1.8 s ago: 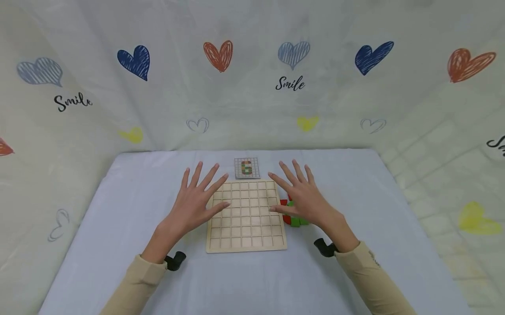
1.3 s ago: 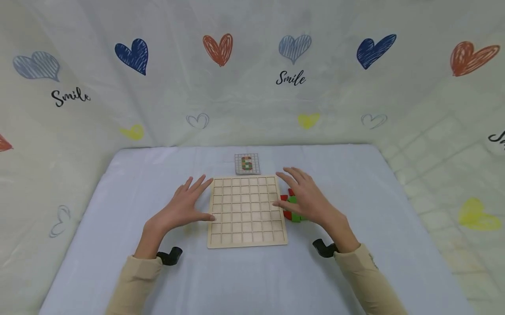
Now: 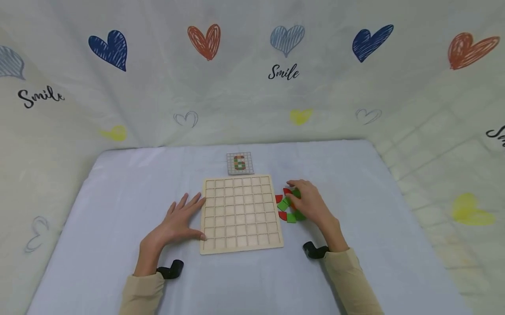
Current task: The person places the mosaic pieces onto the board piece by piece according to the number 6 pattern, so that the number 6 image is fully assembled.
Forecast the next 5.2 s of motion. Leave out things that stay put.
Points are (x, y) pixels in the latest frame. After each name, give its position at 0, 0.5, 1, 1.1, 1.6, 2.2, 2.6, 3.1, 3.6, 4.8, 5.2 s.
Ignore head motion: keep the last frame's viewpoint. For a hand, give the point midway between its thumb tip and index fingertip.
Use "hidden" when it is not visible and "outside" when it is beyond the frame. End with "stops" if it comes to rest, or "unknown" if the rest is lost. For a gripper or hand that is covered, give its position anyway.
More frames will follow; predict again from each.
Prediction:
red quarter-circle mosaic piece: (286, 191) (287, 190) (286, 190) (286, 190) (286, 186) (276, 185) (269, 188) (261, 188) (255, 188) (247, 190) (246, 190)
right hand: (294, 191) (292, 193) (291, 193) (290, 193) (288, 189) (281, 187) (274, 188) (266, 187) (261, 186) (251, 188) (252, 188)

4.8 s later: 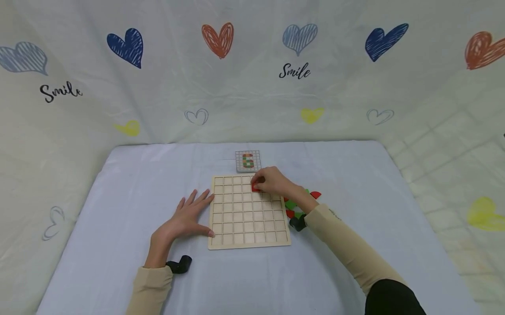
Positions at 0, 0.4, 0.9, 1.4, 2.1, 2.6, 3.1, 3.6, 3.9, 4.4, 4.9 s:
right hand: (259, 186) (260, 186) (273, 185) (290, 187) (308, 197) (316, 201) stops

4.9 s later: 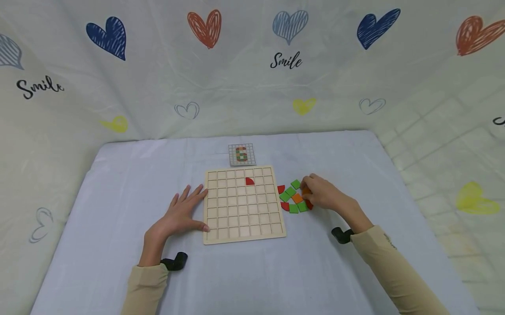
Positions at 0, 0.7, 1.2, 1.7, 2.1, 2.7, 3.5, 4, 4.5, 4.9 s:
orange square mosaic piece: hidden (303, 193) (297, 189) (284, 184) (274, 181) (262, 179) (245, 180) (241, 180) stops
right hand: (310, 194) (308, 195) (303, 190) (288, 186) (279, 183) (266, 182) (252, 181) (246, 182) stops

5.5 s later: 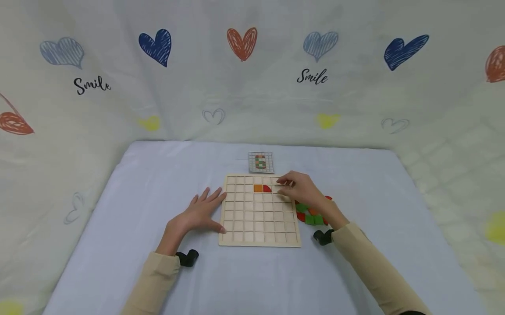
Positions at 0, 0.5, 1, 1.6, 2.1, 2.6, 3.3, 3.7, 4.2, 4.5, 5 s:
red quarter-circle mosaic piece: (297, 200) (297, 200) (297, 200) (298, 195) (298, 195) (296, 192) (285, 189) (278, 188) (271, 189) (266, 190) (258, 189)
right hand: (284, 188) (297, 191) (303, 198) (302, 199) (302, 198) (300, 195) (290, 192) (282, 190) (276, 192) (272, 191) (265, 188)

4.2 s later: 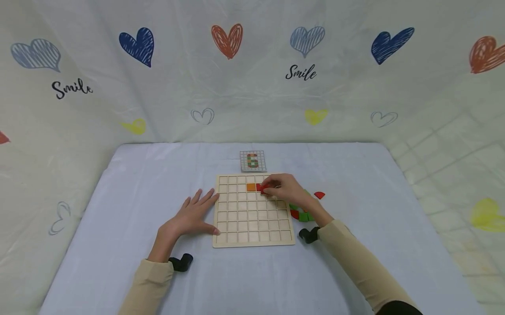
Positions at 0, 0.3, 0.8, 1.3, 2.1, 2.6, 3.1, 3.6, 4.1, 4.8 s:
red quarter-circle mosaic piece: (264, 187) (259, 189) (250, 188) (245, 187) stops
right hand: (269, 190) (265, 190) (259, 187) (251, 185) (247, 187) (247, 187) (259, 186) (272, 183) (288, 186) (304, 197)

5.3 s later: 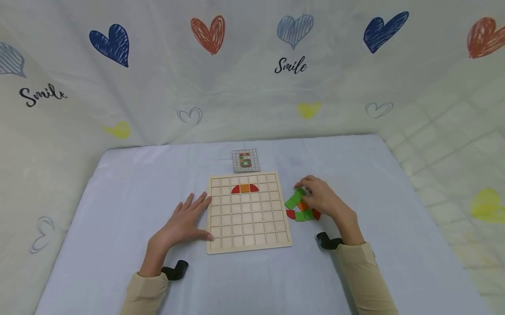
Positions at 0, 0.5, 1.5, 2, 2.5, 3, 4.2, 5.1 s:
green square mosaic piece: (301, 192) (300, 192) (303, 191) (303, 190) (300, 190) (292, 187) (257, 196) (238, 197)
right hand: (307, 194) (307, 194) (306, 192) (307, 192) (306, 191) (297, 189) (262, 198) (242, 199)

